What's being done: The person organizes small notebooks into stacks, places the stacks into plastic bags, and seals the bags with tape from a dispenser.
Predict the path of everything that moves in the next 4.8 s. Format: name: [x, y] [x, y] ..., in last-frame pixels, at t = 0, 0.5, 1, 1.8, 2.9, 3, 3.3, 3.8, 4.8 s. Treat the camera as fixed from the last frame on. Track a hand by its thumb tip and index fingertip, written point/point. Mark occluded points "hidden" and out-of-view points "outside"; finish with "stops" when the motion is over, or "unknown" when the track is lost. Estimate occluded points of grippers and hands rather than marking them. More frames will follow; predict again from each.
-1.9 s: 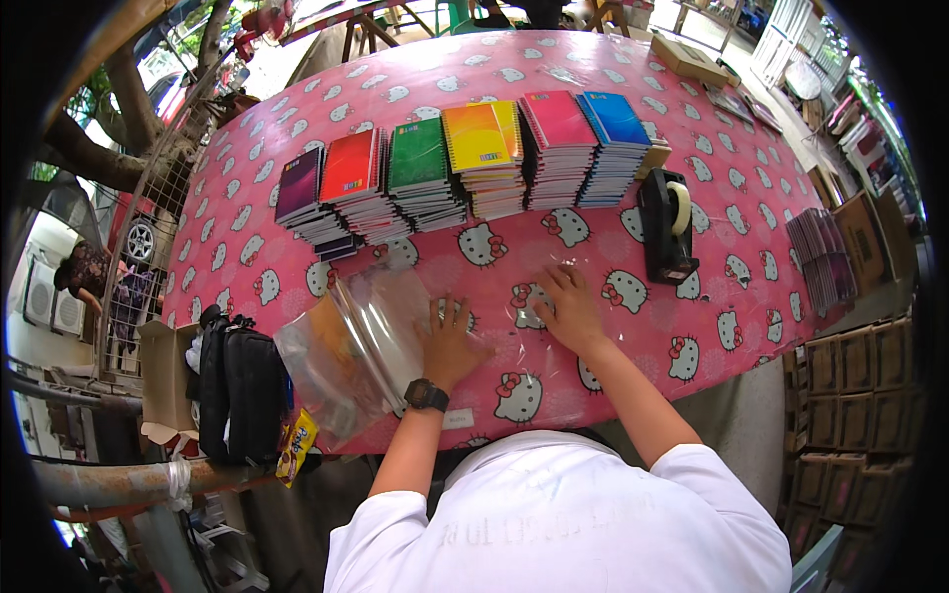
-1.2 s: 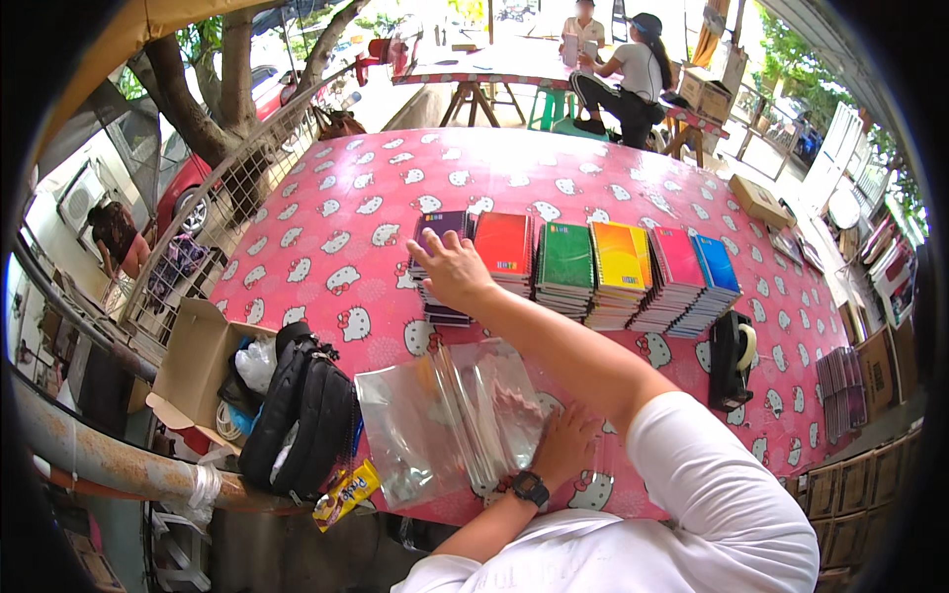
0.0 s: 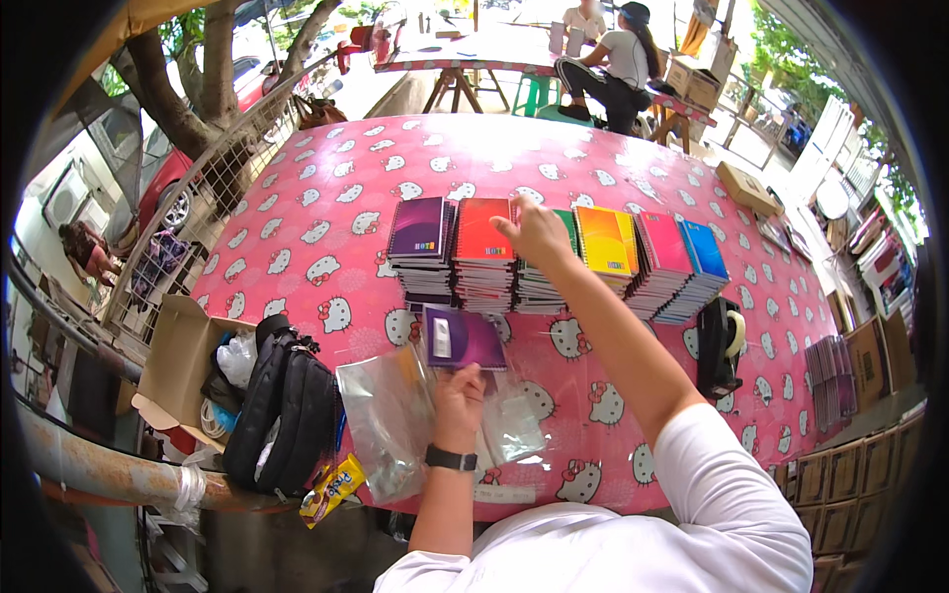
purple spiral notebook: [463, 339] [538, 391] [526, 379] [533, 375] hidden hidden hidden hidden hidden
red spiral notebook: [486, 230] [500, 238] [557, 401] [560, 406] hidden hidden hidden hidden hidden
green spiral notebook: [560, 231] [560, 231] [560, 231] [568, 276] [575, 389] [575, 394] [575, 411] stops
clear plastic wrapping sheet: [552, 430] [552, 430] [552, 430] [552, 430] [592, 431] [591, 434] [596, 437] [616, 437] [616, 437]
left hand: [472, 367]/[463, 354] [540, 400]/[535, 394] [546, 398]/[539, 392] [552, 405]/[548, 386] [576, 402]/[562, 376] [577, 402]/[564, 376] [574, 411]/[561, 390] [570, 413]/[559, 387] [558, 411]/[540, 381]
right hand: [485, 235]/[504, 221] [516, 252]/[525, 220] [561, 314]/[567, 304] [603, 265]/[591, 245] [599, 419]/[614, 378] [605, 424]/[619, 382] [604, 397]/[606, 358] [572, 391]/[574, 366] [603, 249]/[629, 233]

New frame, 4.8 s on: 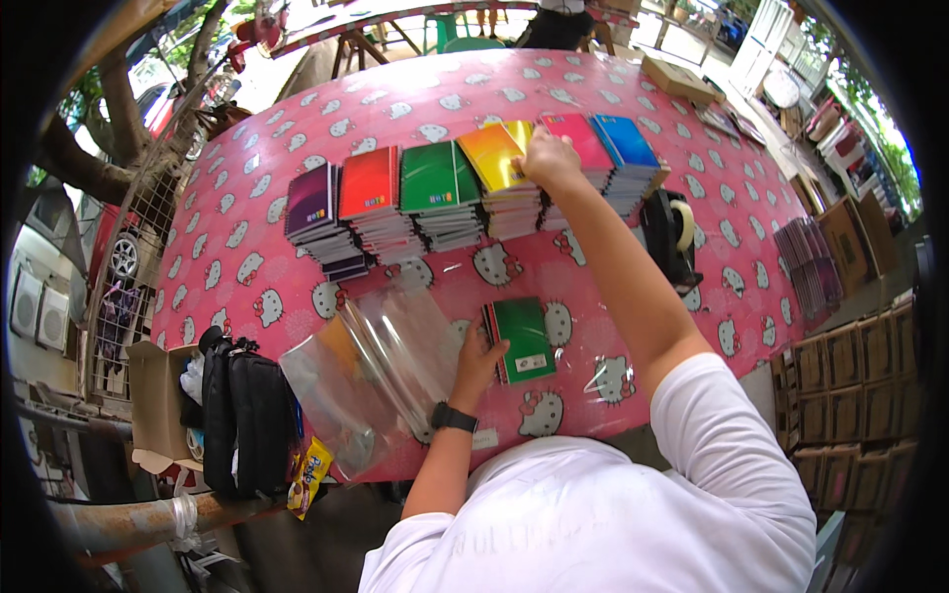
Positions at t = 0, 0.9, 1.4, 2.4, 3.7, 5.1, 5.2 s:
green spiral notebook: [522, 338] [558, 359] hidden hidden hidden hidden hidden
yellow spiral notebook: [497, 154] [523, 332] [532, 346] [534, 322] hidden hidden hidden
pink spiral notebook: [581, 141] [581, 141] [581, 141] [560, 200] hidden hidden hidden
blue spiral notebook: [626, 142] [626, 142] [626, 142] [626, 142] [545, 336] [565, 326] [562, 329]
clear plastic wrapping sheet: [564, 356] [564, 356] [564, 356] [564, 356] [564, 356] [591, 349] [593, 347]
left hand: [506, 343]/[482, 316] [516, 341]/[500, 320] [532, 356]/[508, 324] [506, 311]/[489, 306] [553, 349]/[519, 291] [561, 325]/[554, 322] [560, 326]/[546, 328]
right hand: [512, 163]/[539, 141] [553, 332]/[559, 296] [544, 357]/[545, 313] [598, 217]/[603, 207] [572, 348]/[578, 277] [615, 344]/[615, 303] [615, 336]/[616, 299]

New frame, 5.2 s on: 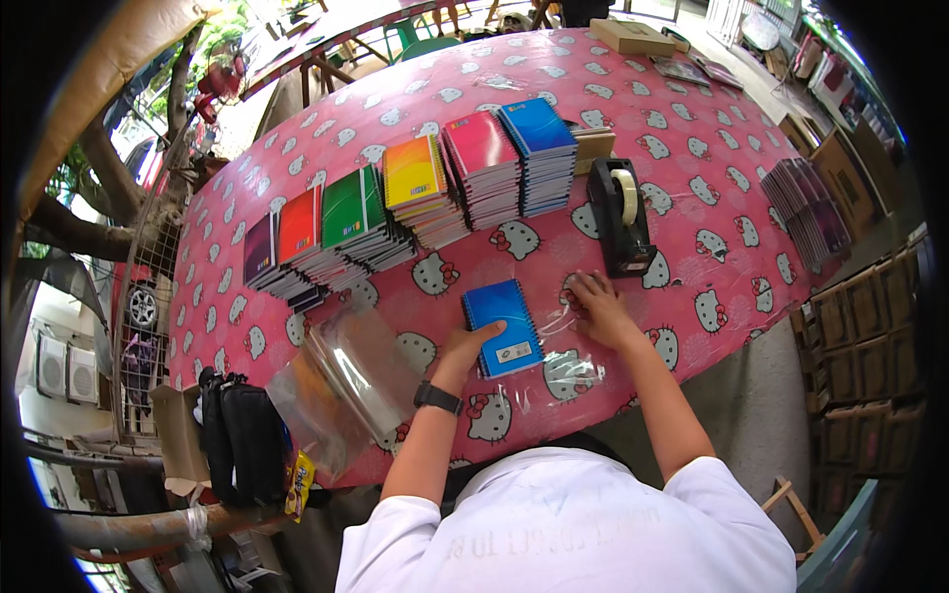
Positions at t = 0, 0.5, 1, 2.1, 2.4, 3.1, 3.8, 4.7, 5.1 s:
clear plastic wrapping sheet: [555, 338] [555, 340] [499, 347] [504, 339] [491, 335] [497, 341] [490, 346] [496, 350] [483, 350]
left hand: [502, 325]/[496, 326] [472, 328]/[459, 318] [508, 330]/[473, 317] [480, 337]/[483, 324] [464, 337]/[477, 339] [477, 339]/[478, 324] [480, 345]/[476, 331] [489, 342]/[481, 326] [440, 360]/[416, 338]
right hand: [576, 323]/[572, 285] [587, 329]/[587, 314] [518, 377]/[509, 353] [517, 341]/[539, 293] [495, 352]/[516, 308] [508, 337]/[512, 298] [505, 345]/[514, 294] [500, 347]/[511, 299] [496, 343]/[505, 296]

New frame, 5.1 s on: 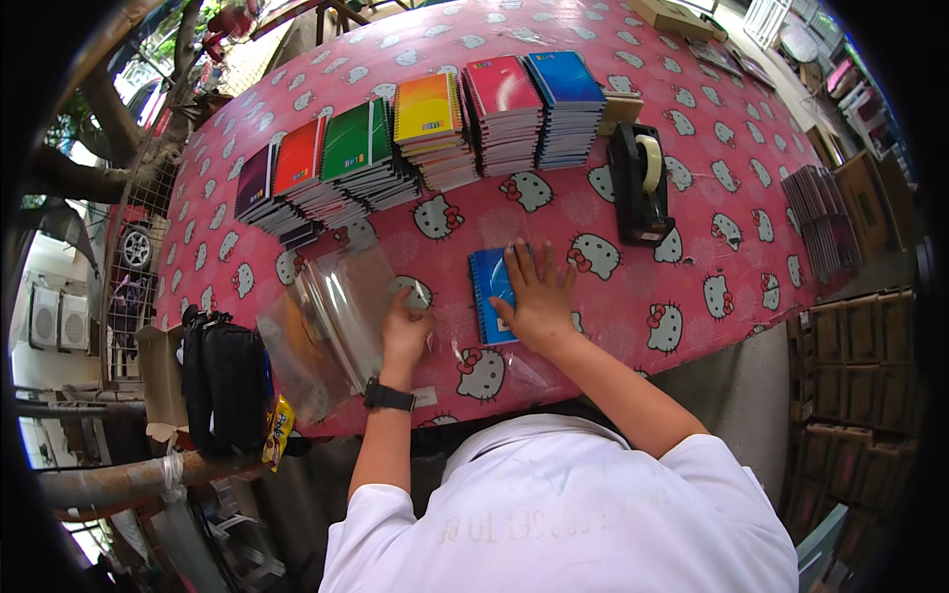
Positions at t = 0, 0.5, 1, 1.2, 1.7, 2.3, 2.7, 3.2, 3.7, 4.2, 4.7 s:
blue spiral notebook: [495, 294] [507, 297] [511, 295] [514, 299] [510, 295] [518, 299] [516, 297] [512, 299] [515, 297] [517, 295] [512, 289]
clear plastic wrapping sheet: [482, 304] [507, 301] [510, 300] [514, 302] [509, 298] [517, 301] [516, 301] [512, 301] [514, 299] [517, 298] [511, 292]
left hand: [434, 311]/[411, 285] [510, 316]/[497, 287] [493, 308]/[481, 266] [500, 310]/[487, 266] [509, 315]/[513, 277] [499, 304]/[492, 263] [517, 317]/[511, 267] [524, 320]/[525, 273] unknown
right hand: [496, 298]/[510, 249] [489, 268]/[503, 274] [529, 309]/[501, 285] [526, 329]/[518, 261] [505, 328]/[516, 254] [520, 338]/[516, 273] [521, 339]/[518, 262] [520, 327]/[534, 246] [667, 225]/[680, 212] [514, 288]/[537, 271] [567, 335]/[560, 285]

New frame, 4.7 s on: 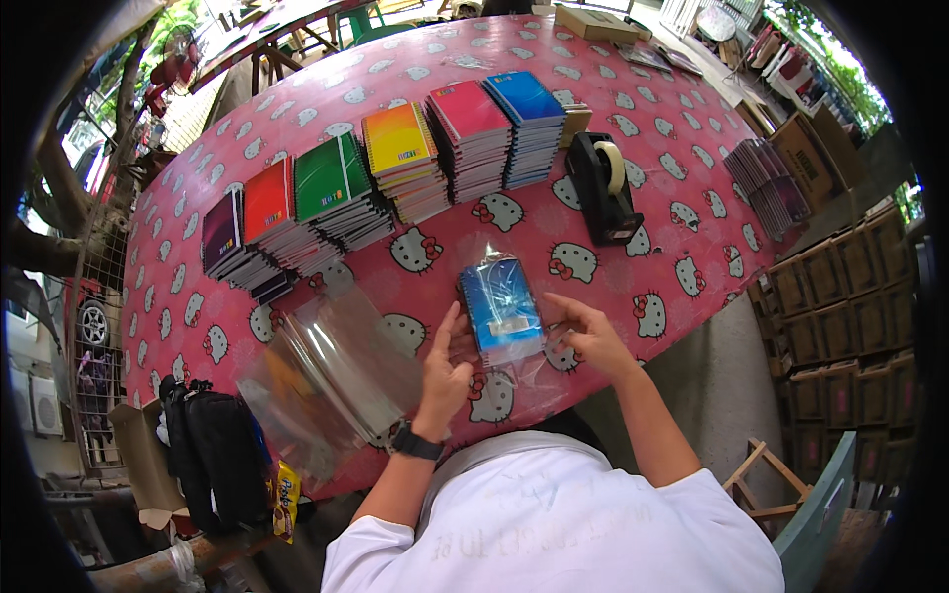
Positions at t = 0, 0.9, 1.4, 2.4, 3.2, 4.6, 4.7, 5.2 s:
blue spiral notebook: [501, 308] [488, 290] [486, 285] [491, 297] stops
clear plastic wrapping sheet: [501, 311] [490, 297] [486, 297] [491, 301] [485, 295] [491, 291] [493, 292] [488, 303]
left hand: [471, 365]/[462, 306] [498, 341]/[445, 271] [506, 335]/[443, 281] [475, 365]/[496, 305] [468, 373]/[495, 320] [484, 341]/[491, 296] [486, 340]/[490, 292] [493, 332]/[490, 286]
right hand: [562, 341]/[546, 296] [501, 344]/[510, 269] [530, 288]/[518, 270] [538, 369]/[490, 334] [575, 213]/[576, 214] [513, 352]/[514, 327] [508, 347]/[510, 323] [508, 314]/[500, 269]

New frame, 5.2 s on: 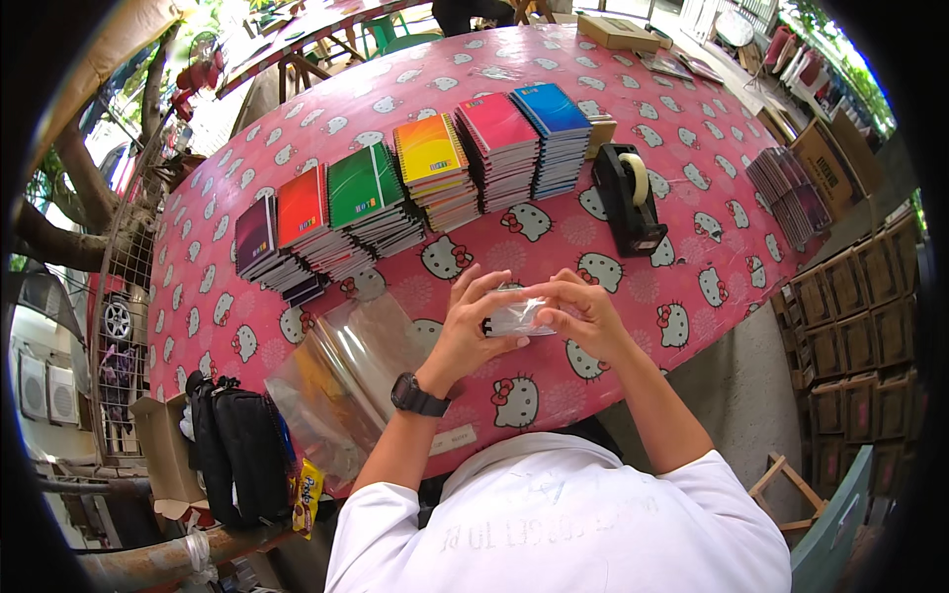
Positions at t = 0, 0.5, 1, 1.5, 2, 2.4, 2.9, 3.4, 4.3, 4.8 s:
blue spiral notebook: [517, 308] [517, 318] [519, 319] [518, 321] [519, 318] [555, 310] [528, 313] stops
clear plastic wrapping sheet: [517, 311] [517, 318] [519, 322] [518, 323] [519, 321] [555, 312] [528, 313] stops
left hand: [521, 340]/[519, 296] [506, 312]/[490, 277] [537, 376]/[533, 322] [534, 375]/[535, 324] [535, 374]/[530, 312] [539, 344]/[552, 262] [525, 317]/[487, 245] [538, 362]/[486, 284] [505, 371]/[519, 310] [495, 378]/[526, 325]
right hand: [537, 322]/[529, 279] [518, 311]/[527, 299] [654, 216]/[657, 217] [625, 257]/[621, 264] [530, 318]/[551, 312] [588, 313]/[596, 310] [551, 302]/[553, 266] [556, 345]/[550, 276] [588, 352]/[535, 336] [587, 358]/[532, 347]

